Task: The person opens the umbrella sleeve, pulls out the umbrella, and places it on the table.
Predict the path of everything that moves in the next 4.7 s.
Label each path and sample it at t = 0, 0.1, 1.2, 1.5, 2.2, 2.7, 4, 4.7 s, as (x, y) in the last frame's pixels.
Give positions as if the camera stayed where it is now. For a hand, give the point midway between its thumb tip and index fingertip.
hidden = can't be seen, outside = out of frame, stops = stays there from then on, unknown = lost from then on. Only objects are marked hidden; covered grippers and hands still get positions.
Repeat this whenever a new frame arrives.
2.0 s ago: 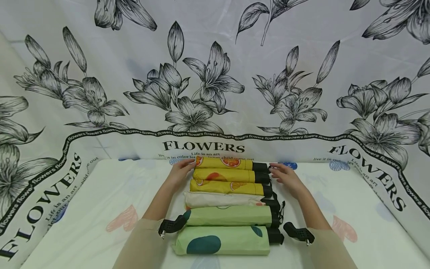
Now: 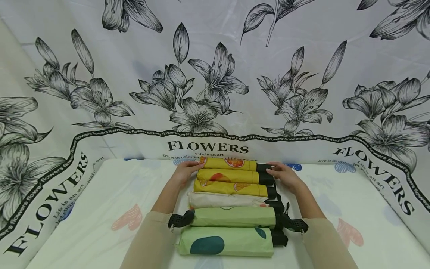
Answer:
black and yellow folding umbrella: (263, 168) (263, 168) (263, 168) (267, 169) (265, 169) (269, 168) (274, 168) (283, 170)
right hand: (263, 168) (263, 168) (264, 168) (268, 169) (266, 168) (273, 168) (282, 169) (297, 169)

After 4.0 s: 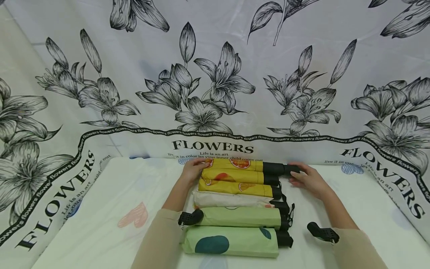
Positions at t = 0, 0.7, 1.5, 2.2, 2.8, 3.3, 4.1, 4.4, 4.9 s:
black and yellow folding umbrella: (280, 169) (289, 171) (302, 173) stops
left hand: (203, 163) (204, 163) (204, 163) (204, 162) (203, 162) (199, 169) (200, 173) stops
right hand: (287, 169) (303, 170) (326, 173) (334, 175) (334, 175) (320, 167) (273, 175) (269, 177) (267, 181)

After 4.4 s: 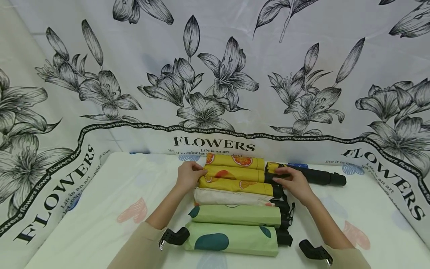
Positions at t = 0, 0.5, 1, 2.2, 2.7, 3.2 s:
black and green folding umbrella: (271, 179) (272, 177) (274, 177) (282, 179) (285, 179) (288, 178)
right hand: (270, 176) (268, 179) (269, 180) (285, 181) (290, 180) (295, 178)

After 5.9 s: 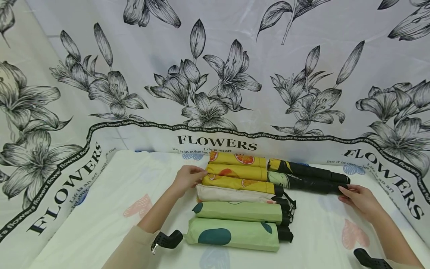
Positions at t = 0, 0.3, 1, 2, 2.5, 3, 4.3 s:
black and green folding umbrella: (279, 190) (279, 190) (279, 190) (279, 189) (279, 189) (280, 189) (291, 191)

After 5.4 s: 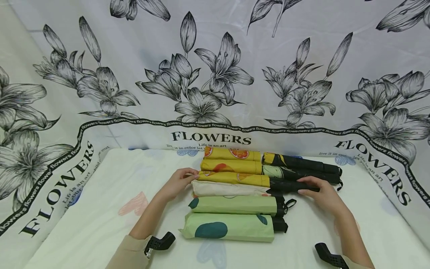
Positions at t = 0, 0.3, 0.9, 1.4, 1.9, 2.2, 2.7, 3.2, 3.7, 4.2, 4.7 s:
black and green folding umbrella: (294, 186) (299, 187) (311, 188) stops
black and green folding umbrella: (275, 194) (275, 194) (275, 194) (275, 194) (275, 194) (275, 194) (275, 194) (275, 192) (277, 193) (278, 194) (286, 195)
left hand: (194, 177) (194, 177) (194, 178) (191, 176) (189, 177) (188, 180) (191, 184) stops
right hand: (295, 187) (310, 187) (334, 191) (339, 190) (346, 181) (329, 178) (288, 185) (277, 194) (273, 197) (273, 198) (287, 196)

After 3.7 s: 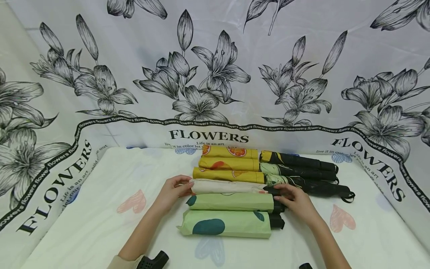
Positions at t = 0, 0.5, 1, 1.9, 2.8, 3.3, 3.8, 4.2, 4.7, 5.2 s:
black and green folding umbrella: (274, 191) (275, 191) (283, 192) (297, 195) (312, 199) (319, 201) stops
left hand: (188, 183) (187, 183) (186, 183) (186, 184) (186, 184) (184, 182) (184, 182) (181, 179) (181, 189) (186, 196)
right hand: (270, 194) (270, 195) (284, 193) (310, 197) (343, 202) (355, 202) (355, 199) (346, 187) (303, 183) (286, 194)

